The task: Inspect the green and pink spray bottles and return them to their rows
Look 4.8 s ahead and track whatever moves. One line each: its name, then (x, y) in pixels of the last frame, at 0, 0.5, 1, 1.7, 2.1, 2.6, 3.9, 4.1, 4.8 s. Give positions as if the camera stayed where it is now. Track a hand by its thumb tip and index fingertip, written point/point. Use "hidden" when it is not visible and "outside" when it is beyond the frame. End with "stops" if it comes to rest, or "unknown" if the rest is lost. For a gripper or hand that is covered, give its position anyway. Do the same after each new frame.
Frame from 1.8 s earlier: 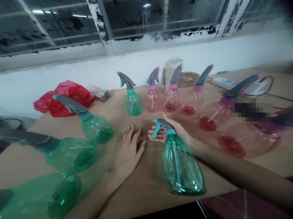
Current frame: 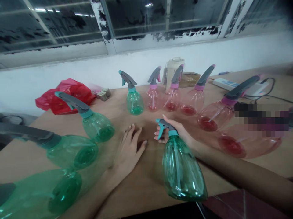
green spray bottle: (181, 163) (182, 157) (175, 142) (173, 134) (134, 118) (120, 112) (116, 111) stops
green spray bottle: (134, 99) (134, 99) (134, 99) (134, 99) (134, 99) (134, 99) (137, 107) (143, 115) (157, 146)
left hand: (144, 141)/(142, 130) (147, 141)/(149, 138) (149, 147)/(150, 141) (156, 164)/(155, 165) (165, 186)/(159, 181) (171, 190)/(160, 180) (161, 176)/(156, 167) (153, 161)/(151, 156) (165, 174)/(155, 136)
right hand: (163, 116)/(159, 126) (175, 109)/(162, 116) (165, 135)/(165, 124) (174, 152)/(176, 129) (132, 129)/(138, 113) (114, 121)/(123, 104) (132, 107)/(142, 101) (140, 118)/(150, 108) (156, 154)/(155, 125)

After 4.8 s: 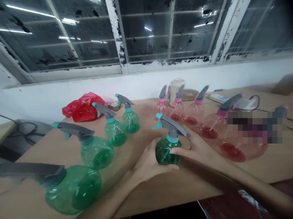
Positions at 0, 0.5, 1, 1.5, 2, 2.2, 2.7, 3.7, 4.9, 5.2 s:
green spray bottle: (168, 147) (176, 153) (182, 153) (184, 154) (183, 157) (185, 154) (189, 148) (188, 151) (190, 155) (188, 152)
left hand: (177, 170)/(167, 139) (176, 169)/(171, 148) (160, 144)/(163, 149) (162, 146)/(163, 151) (162, 147)/(164, 150) (163, 148)/(164, 150) (163, 149)/(165, 151) (163, 149)/(165, 151) (163, 148)/(164, 149) (163, 148)/(163, 149)
right hand: (170, 149)/(167, 128) (167, 117)/(159, 121) (171, 119)/(165, 125) (172, 120)/(169, 126) (170, 121)/(164, 129) (174, 117)/(167, 125) (188, 115)/(175, 116) (189, 118)/(176, 121) (185, 118)/(176, 124) (186, 115)/(176, 117)

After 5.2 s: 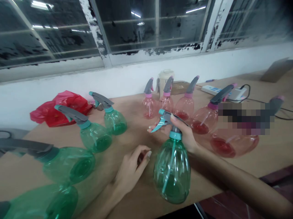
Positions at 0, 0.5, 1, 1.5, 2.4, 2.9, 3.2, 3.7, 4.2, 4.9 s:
green spray bottle: (173, 163) (172, 164) (176, 165) (167, 149) (149, 128) (135, 115) (132, 112) stops
pink spray bottle: (149, 105) (149, 105) (149, 105) (149, 105) (149, 105) (149, 105) (149, 105) (149, 105) (148, 107) (150, 141)
left hand: (148, 154)/(150, 153) (149, 154)/(150, 153) (148, 154)/(150, 154) (151, 158)/(152, 157) (144, 154)/(147, 155) (146, 156)/(148, 154) (146, 157)/(148, 153) (146, 157)/(148, 154) (147, 155)/(148, 152) (144, 148)/(137, 135)
right hand: (171, 116)/(159, 119) (171, 116)/(159, 120) (171, 122)/(159, 126) (157, 142)/(151, 125) (150, 139)/(153, 121) (133, 120)/(140, 108) (129, 116)/(137, 106) (147, 105)/(153, 104) (146, 104)/(152, 100) (148, 143)/(155, 131)

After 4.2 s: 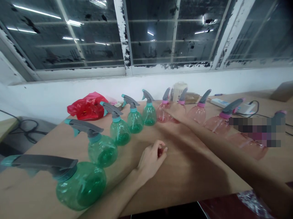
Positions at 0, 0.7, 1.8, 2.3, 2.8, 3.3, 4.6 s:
pink spray bottle: (164, 110) (171, 136) (168, 165) (169, 166) (167, 166) (169, 167) (165, 165)
left hand: (165, 150)/(165, 148) (166, 140)/(160, 130) (163, 129)/(168, 127) (163, 126)/(172, 131) (160, 125)/(164, 132) (158, 123)/(170, 128) (156, 124)/(167, 130)
right hand: (163, 107)/(167, 105) (170, 137)/(173, 129) (166, 137)/(164, 129) (167, 140)/(165, 128) stops

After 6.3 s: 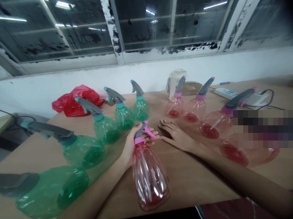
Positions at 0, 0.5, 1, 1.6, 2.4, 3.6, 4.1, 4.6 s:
pink spray bottle: (148, 170) (148, 177) (150, 177) (148, 161) (159, 109) (159, 102) stops
pink spray bottle: (174, 105) (174, 105) (174, 105) (174, 105) (174, 105) (176, 105) (183, 105) (190, 104)
left hand: (142, 124)/(153, 128) (145, 125)/(157, 132) (143, 124)/(155, 130) (154, 143)/(153, 124) (154, 136)/(150, 128) (156, 138)/(152, 132) stops
right hand: (160, 139)/(158, 126) (161, 139)/(159, 126) (160, 138)/(158, 128) (145, 191)/(150, 149) (155, 118)/(163, 104) (172, 102)/(178, 98) (179, 103)/(187, 98) (185, 104)/(195, 97)

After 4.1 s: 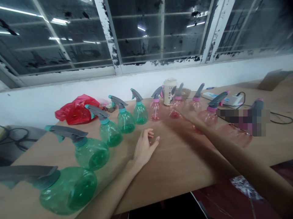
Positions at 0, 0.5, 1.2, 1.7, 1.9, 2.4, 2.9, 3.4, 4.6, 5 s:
pink spray bottle: (177, 107) (182, 106) (172, 130) (174, 140) (179, 138) (166, 140) (156, 133) (171, 133) (174, 129) (173, 130)
left hand: (157, 138)/(153, 132) (157, 138)/(154, 131) (169, 136)/(161, 122) (170, 124)/(170, 122) (170, 123)/(171, 119) (158, 124)/(159, 112) (152, 120)/(154, 111) (170, 117)/(172, 119) (175, 115)/(175, 127) (168, 109)/(175, 113)
right hand: (173, 106)/(180, 102) (179, 106)/(186, 101) (167, 138)/(173, 129) (169, 148)/(166, 132) (172, 124)/(169, 131) (167, 128)/(166, 135) (167, 129)/(166, 136) (172, 121)/(173, 133) (176, 117)/(174, 127) (177, 117)/(176, 127)

